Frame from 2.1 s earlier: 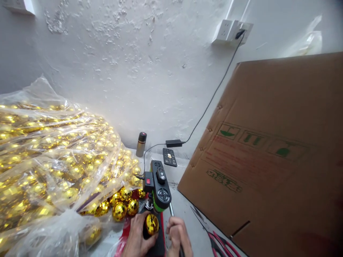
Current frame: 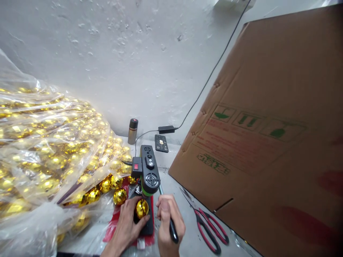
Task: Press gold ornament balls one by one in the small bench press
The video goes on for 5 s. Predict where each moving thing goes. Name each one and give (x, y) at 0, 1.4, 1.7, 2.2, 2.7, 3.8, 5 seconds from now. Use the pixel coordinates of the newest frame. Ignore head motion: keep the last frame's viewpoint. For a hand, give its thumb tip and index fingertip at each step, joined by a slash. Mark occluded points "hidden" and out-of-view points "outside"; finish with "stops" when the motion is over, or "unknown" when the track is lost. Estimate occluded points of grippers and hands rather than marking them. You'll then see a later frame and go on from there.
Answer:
gold ornament ball: (116, 181) (116, 181) (116, 181) (116, 181) (116, 181) hidden (142, 208)
metal press lever with black grip: (169, 218) (165, 215) (165, 216) (164, 217) (174, 209) (173, 210) (169, 217)
right hand: (167, 201)/(156, 214) (163, 213)/(155, 224) (163, 213)/(154, 224) (162, 214)/(153, 225) (167, 194)/(160, 211) (167, 189)/(161, 209) (165, 204)/(156, 217)

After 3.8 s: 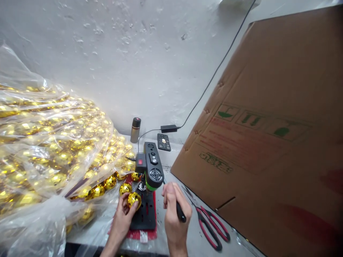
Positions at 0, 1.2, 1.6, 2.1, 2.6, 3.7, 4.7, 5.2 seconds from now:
gold ornament ball: (125, 190) (125, 190) (125, 190) (125, 190) (125, 190) (125, 190) (123, 184) (137, 199)
metal press lever with black grip: (176, 205) (172, 212) (168, 211) (168, 212) (168, 213) (177, 204) (175, 208) (176, 204)
right hand: (170, 184)/(164, 203) (168, 199)/(159, 212) (168, 204)/(158, 219) (168, 207)/(158, 218) (166, 207)/(157, 217) (167, 190)/(161, 206) (169, 189)/(163, 207) (168, 186)/(164, 204)

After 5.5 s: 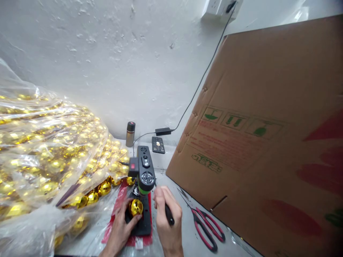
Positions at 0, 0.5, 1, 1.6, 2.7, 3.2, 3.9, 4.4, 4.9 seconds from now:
gold ornament ball: (136, 208) (137, 209) (139, 208) (140, 209) (141, 209) (141, 207) (140, 222) hidden hidden
gold ornament ball: (105, 188) (105, 188) (105, 188) (105, 188) (105, 188) (105, 188) (105, 188) (103, 188) (118, 203)
metal press lever with black grip: (166, 207) (165, 210) (163, 213) (160, 216) (161, 215) (158, 215) (166, 208) (163, 214) (163, 212)
left hand: (137, 212)/(133, 199) (139, 216)/(138, 200) (141, 215)/(139, 199) (142, 216)/(140, 200) (142, 217)/(141, 200) (142, 217)/(142, 200) (139, 233)/(134, 206) (108, 189)/(110, 179) (123, 205)/(120, 194)
right hand: (159, 189)/(156, 208) (160, 191)/(156, 210) (160, 199)/(152, 212) (158, 209)/(149, 221) (159, 211)/(151, 223) (159, 212)/(150, 224) (160, 191)/(154, 205) (158, 199)/(151, 211) (157, 199)/(151, 209)

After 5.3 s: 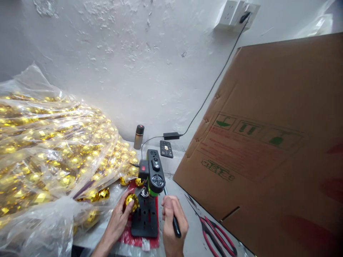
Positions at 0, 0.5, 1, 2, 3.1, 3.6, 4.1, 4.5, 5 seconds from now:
gold ornament ball: (132, 202) (143, 208) (147, 209) (147, 210) (148, 209) (140, 228) hidden hidden hidden
gold ornament ball: (124, 181) (124, 181) (124, 181) (124, 181) (124, 181) (124, 181) (124, 182) (135, 203) (144, 207)
left hand: (133, 201)/(132, 192) (143, 216)/(144, 199) (148, 218)/(146, 200) (148, 222)/(147, 202) (147, 224)/(148, 202) (137, 224)/(134, 206) (131, 179)/(129, 180) (133, 200)/(133, 193) (145, 214)/(144, 199)
right hand: (169, 200)/(161, 211) (169, 202)/(161, 212) (169, 199)/(161, 209) (167, 211)/(160, 225) unknown

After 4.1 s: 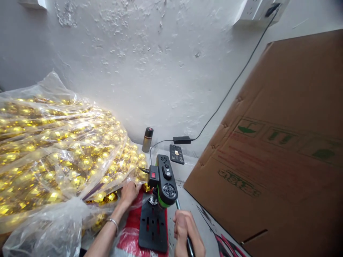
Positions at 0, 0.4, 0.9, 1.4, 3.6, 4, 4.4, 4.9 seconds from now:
gold ornament ball: (131, 186) (143, 212) (154, 215) (157, 217) (158, 213) (156, 219) (159, 251) (159, 251)
gold ornament ball: hidden (125, 189) (125, 189) (125, 189) (125, 189) (125, 189) (121, 192) (133, 196)
left hand: (138, 184)/(136, 185) (141, 208)/(140, 199) (153, 224)/(152, 207) (155, 230)/(156, 211) (159, 230)/(157, 215) (158, 238)/(155, 214) (128, 190)/(128, 188) (132, 191)/(132, 188)

